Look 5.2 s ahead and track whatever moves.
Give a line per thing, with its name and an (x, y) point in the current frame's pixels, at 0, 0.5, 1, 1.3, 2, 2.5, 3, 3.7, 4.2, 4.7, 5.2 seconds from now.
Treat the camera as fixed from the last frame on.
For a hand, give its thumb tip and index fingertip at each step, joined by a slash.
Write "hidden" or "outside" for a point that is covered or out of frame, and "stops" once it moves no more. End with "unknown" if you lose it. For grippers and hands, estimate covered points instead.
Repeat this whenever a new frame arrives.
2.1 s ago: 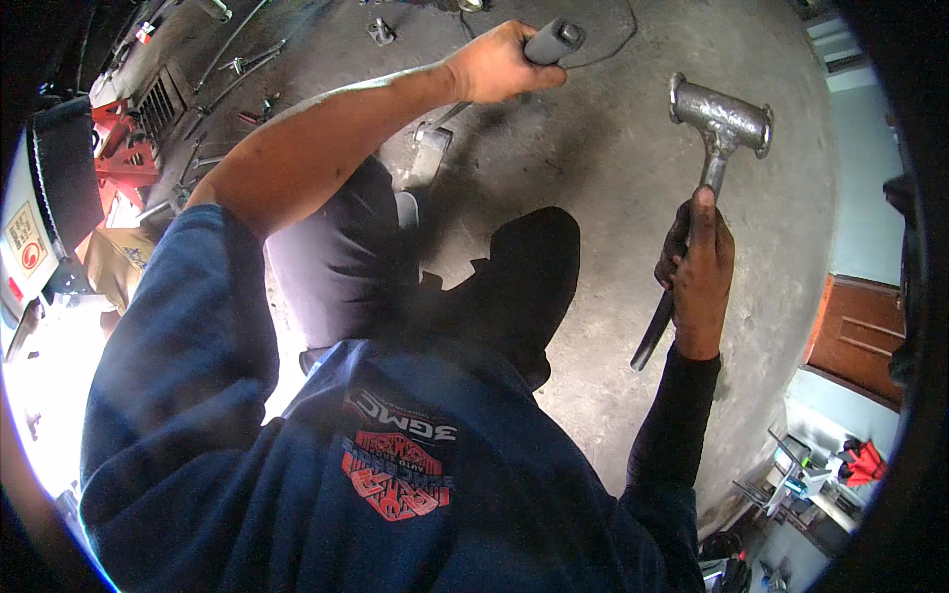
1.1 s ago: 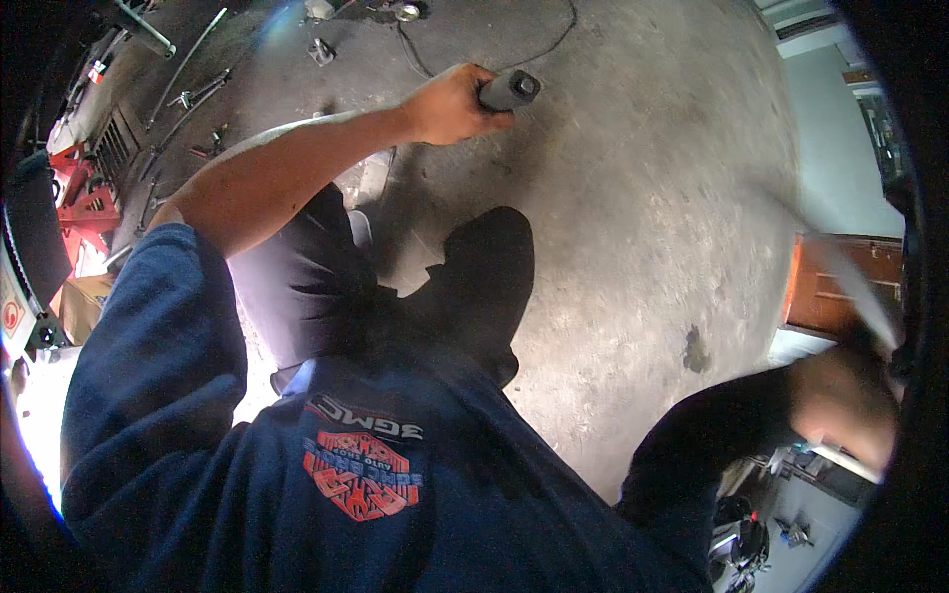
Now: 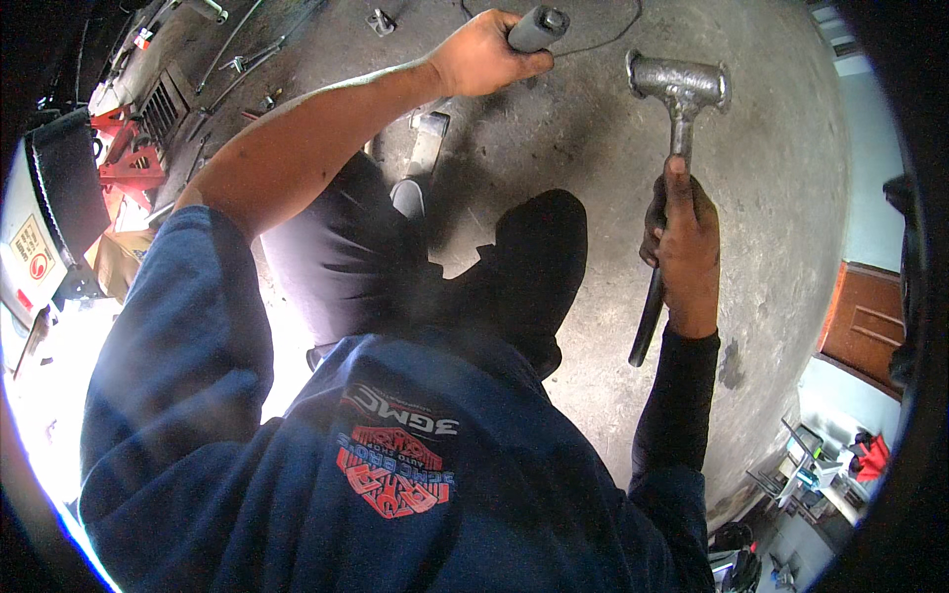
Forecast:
welded steel hammer: (679, 153) (729, 175) (872, 391) (736, 269) (732, 269) (695, 197) (647, 210) (618, 218) (570, 277) (560, 277) hidden
long pry bar with grey handle: (522, 39) (551, 99) (561, 104) (544, 77) (527, 52) (523, 73) (542, 85) (375, 51) (307, 177) (325, 212) (325, 212)
left hand: (548, 68)/(530, 57) (566, 125)/(555, 103) (573, 132)/(567, 112) (565, 107)/(546, 83) (556, 84)/(534, 74) (553, 112)/(537, 95) (557, 120)/(546, 93) (412, 26)/(400, 6) (317, 243)/(315, 228) (372, 322)/(364, 309) (391, 336)/(378, 323)
right hand: (676, 158)/(658, 199) (638, 190)/(626, 213) (883, 390)/(860, 357) (699, 242)/(675, 263) (672, 217)/(650, 250) (618, 206)/(623, 179) unknown

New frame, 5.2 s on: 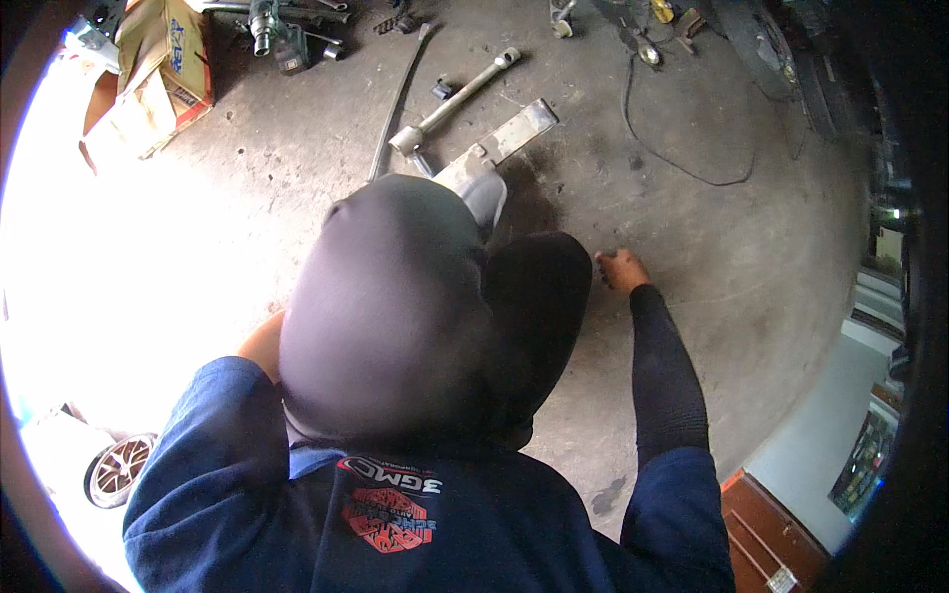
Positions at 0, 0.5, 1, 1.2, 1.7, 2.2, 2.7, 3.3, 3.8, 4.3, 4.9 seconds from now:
curved leaf spring pack: (467, 168) (395, 233) (390, 246) (386, 250) (391, 247) (388, 252) (387, 248) (397, 261) (392, 244) (378, 227) (382, 220)
large steel socket wrench: (454, 101) (454, 101) (454, 101) (454, 101) (454, 101) (451, 112) (466, 158) stops
dark-handled punch driver: (424, 166) (424, 166) (424, 166) (424, 166) (424, 166) (424, 166) (424, 166) (429, 176) (391, 136) stops
small black bushing piece: (602, 267) (563, 142) (461, 133) (454, 141) (441, 92) stops
left hand: (359, 280)/(355, 260) (348, 273)/(346, 250) (354, 290)/(348, 265) (359, 293)/(349, 267) (357, 292)/(349, 267) (369, 293)/(350, 266) (359, 291)/(350, 266) (430, 183)/(398, 193) (441, 179)/(411, 147) (422, 193)/(415, 170) (419, 194)/(411, 171)
right hand: (592, 268)/(604, 258) (551, 148)/(575, 145) (443, 109)/(455, 125) (427, 118)/(447, 129) (445, 114)/(446, 107) (450, 122)/(453, 111) (529, 128)/(553, 126) (561, 148)/(571, 165) (537, 121)/(552, 134) (546, 163)/(559, 180) (544, 324)/(564, 323)

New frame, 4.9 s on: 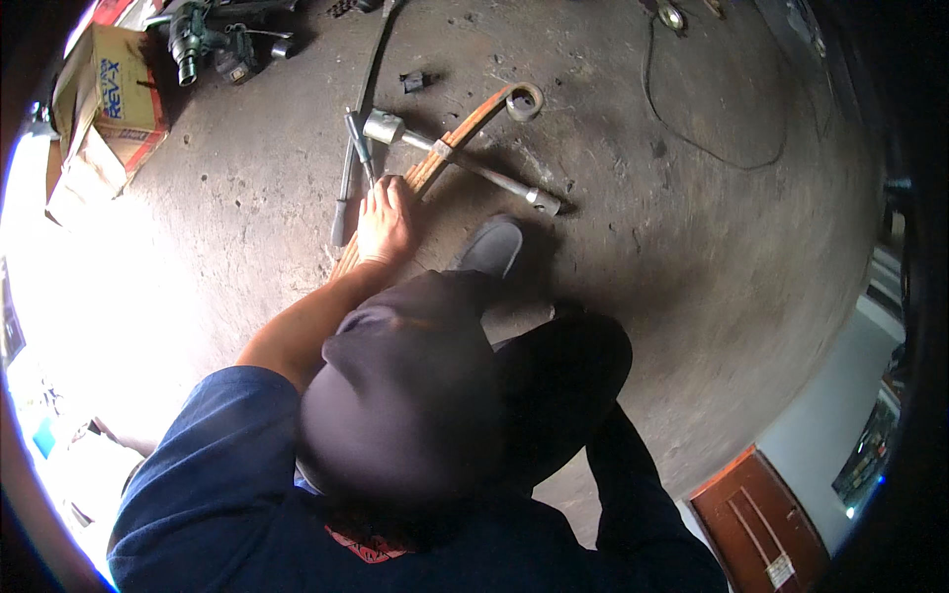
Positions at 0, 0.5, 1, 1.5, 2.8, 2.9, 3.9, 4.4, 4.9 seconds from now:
welded steel hammer: (565, 311) (593, 283) (614, 89) (557, 77) (557, 94) (561, 96) (531, 22) (443, 28) (485, 50)
curved leaf spring pack: (363, 245) (362, 248) (355, 268) (384, 230) (383, 249) stops
dark-handled punch driver: (359, 144) (359, 144) (359, 144) (359, 144) (491, 55) (492, 56) (496, 53) (515, 63) (521, 63)
left hand: (404, 205)/(393, 178) (402, 220)/(387, 187) (397, 229)/(382, 196) (405, 219)/(384, 190) (522, 51)/(523, 59) (525, 54)/(525, 59) (534, 53)/(525, 69) (548, 62)/(535, 75) (559, 69)/(551, 59)
right hand: (556, 337)/(577, 328) (582, 304)/(594, 297) (628, 123)/(628, 106) (578, 113)/(578, 95) (579, 116)/(586, 100) (579, 117)/(586, 101) (627, 50)/(639, 79) (585, 33)/(626, 40) (604, 69)/(634, 57)

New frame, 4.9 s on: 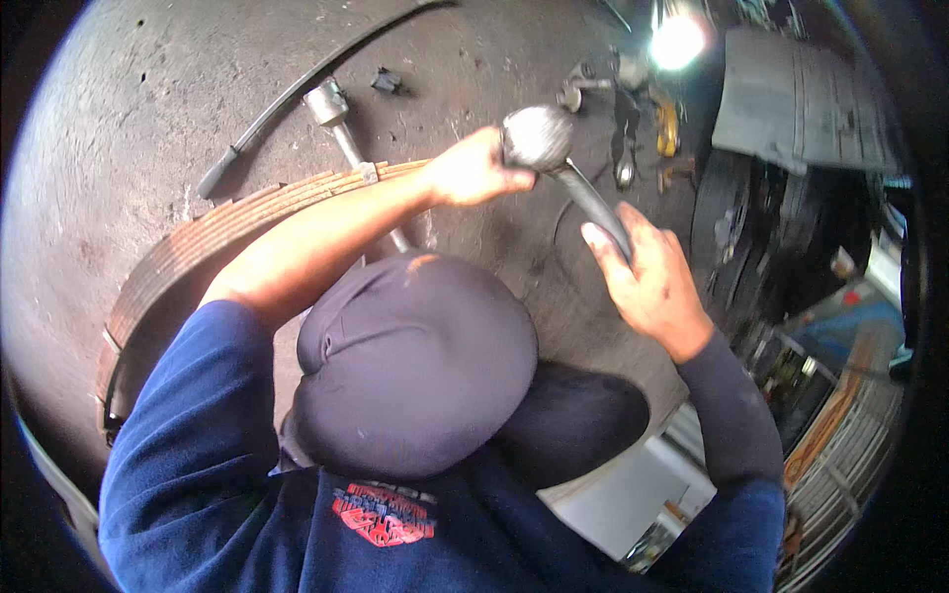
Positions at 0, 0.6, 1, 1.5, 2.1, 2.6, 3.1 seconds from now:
welded steel hammer: (586, 196) (648, 202) (585, 218) (647, 218) (718, 222) (616, 213) (734, 171)
dark-handled punch driver: (507, 149) (512, 155) (503, 170) (512, 174) (507, 139) (491, 160) (493, 144)
left hand: (534, 178)/(531, 162) (534, 180)/(508, 180) (527, 192)/(522, 188) (531, 198)/(507, 192) (537, 166)/(517, 161) (526, 183)/(505, 188) (516, 164)/(501, 152)
right hand: (591, 227)/(615, 228) (650, 240)/(632, 270) (592, 254)/(592, 276) unknown

